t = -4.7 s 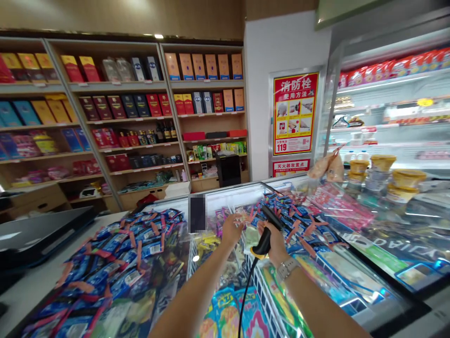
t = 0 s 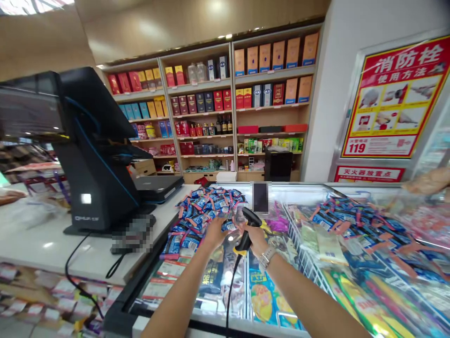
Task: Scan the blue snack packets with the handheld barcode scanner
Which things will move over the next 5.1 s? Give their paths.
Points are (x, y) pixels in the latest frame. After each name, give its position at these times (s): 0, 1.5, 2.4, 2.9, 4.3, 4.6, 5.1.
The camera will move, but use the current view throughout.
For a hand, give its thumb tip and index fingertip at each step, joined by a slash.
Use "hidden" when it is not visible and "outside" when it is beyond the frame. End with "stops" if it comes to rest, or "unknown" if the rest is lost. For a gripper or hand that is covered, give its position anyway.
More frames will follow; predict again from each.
black and yellow barcode scanner: (248, 228) (257, 231) (344, 228) (333, 222) (267, 230) (270, 231) (283, 235)
blue snack packet: (229, 225) (235, 220) (327, 222) hidden hidden hidden hidden
blue snack packet: hidden hidden hidden hidden (248, 223) (250, 225) (259, 230)
left hand: (229, 231)/(230, 220) (232, 216)/(227, 229) (329, 226)/(330, 224) (292, 214)/(293, 210) unknown
right hand: (238, 225)/(244, 225) (250, 239)/(259, 247) (337, 215)/(338, 218) (327, 214)/(328, 214) (257, 223)/(263, 225) (260, 224)/(268, 226) (271, 228)/(278, 229)

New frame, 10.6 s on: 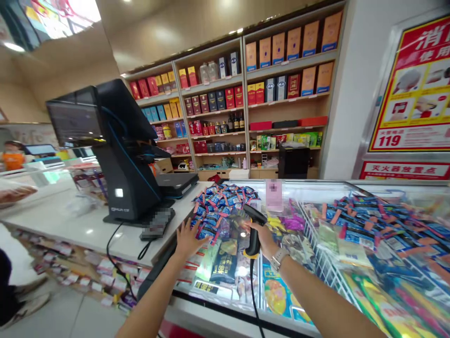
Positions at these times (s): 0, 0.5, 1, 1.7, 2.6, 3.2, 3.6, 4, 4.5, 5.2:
black and yellow barcode scanner: (255, 228) (274, 232) (283, 229) (270, 228) (352, 225) (315, 225) (250, 242) (257, 230) (268, 227) (249, 228)
blue snack packet: hidden (249, 219) (265, 218) (247, 213) (327, 217) hidden hidden hidden hidden hidden
blue snack packet: hidden hidden hidden hidden hidden hidden (225, 232) (238, 222) (249, 223) (227, 219)
left hand: (210, 235)/(200, 219) (248, 224)/(243, 214) (265, 226)/(259, 209) (245, 214)/(242, 218) (330, 218)/(325, 216) (269, 215)/(269, 210) (222, 238)/(217, 234) (243, 223)/(237, 212) (251, 229)/(248, 225) (225, 216)/(223, 223)
right hand: (248, 222)/(248, 222) (265, 225)/(267, 226) (272, 222)/(279, 225) (265, 239)/(274, 246) (345, 214)/(346, 217) (306, 216)/(308, 215) (241, 232)/(241, 233) (250, 224)/(251, 226) (257, 221)/(264, 222) (244, 236)/(250, 241)

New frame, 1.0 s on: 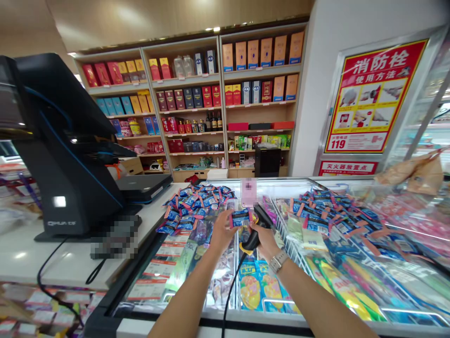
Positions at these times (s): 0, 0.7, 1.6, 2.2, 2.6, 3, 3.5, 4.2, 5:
black and yellow barcode scanner: (257, 228) (245, 228) (313, 217) (284, 221) (226, 245) (232, 232) (243, 228) (224, 231) (294, 221)
blue snack packet: (240, 219) (223, 216) (294, 212) hidden hidden hidden hidden hidden hidden
blue snack packet: hidden hidden hidden hidden (200, 238) (213, 226) (224, 225) (202, 224) (276, 218)
left hand: (240, 226)/(234, 210) (220, 217)/(218, 220) (296, 213)/(292, 211) (244, 215)/(244, 210) (196, 244)/(191, 241) (219, 225)/(212, 215) (226, 232)/(223, 228) (200, 221)/(198, 228) (276, 222)/(273, 222)
right hand: (246, 222)/(253, 224) (240, 240)/(248, 246) (308, 208)/(308, 211) (276, 213)/(278, 212) (216, 236)/(216, 237) (225, 227)/(227, 229) (233, 223)/(240, 222) (219, 240)/(225, 245) (287, 214)/(287, 215)

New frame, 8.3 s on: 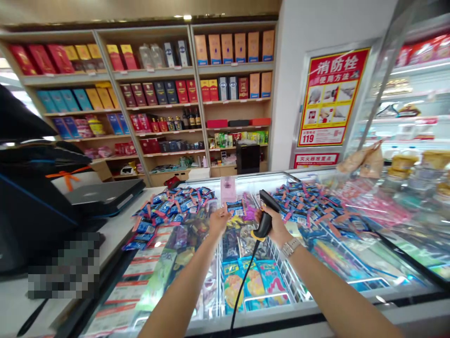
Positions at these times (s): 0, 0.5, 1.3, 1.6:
black and yellow barcode scanner: (267, 220) (304, 211) (206, 226) (179, 235)
blue snack packet: (236, 209) (285, 200) hidden hidden
blue snack packet: hidden hidden (153, 225) (142, 238)
left hand: (233, 211)/(231, 214) (285, 200)/(283, 193) (158, 228)/(160, 221) (138, 246)/(132, 241)

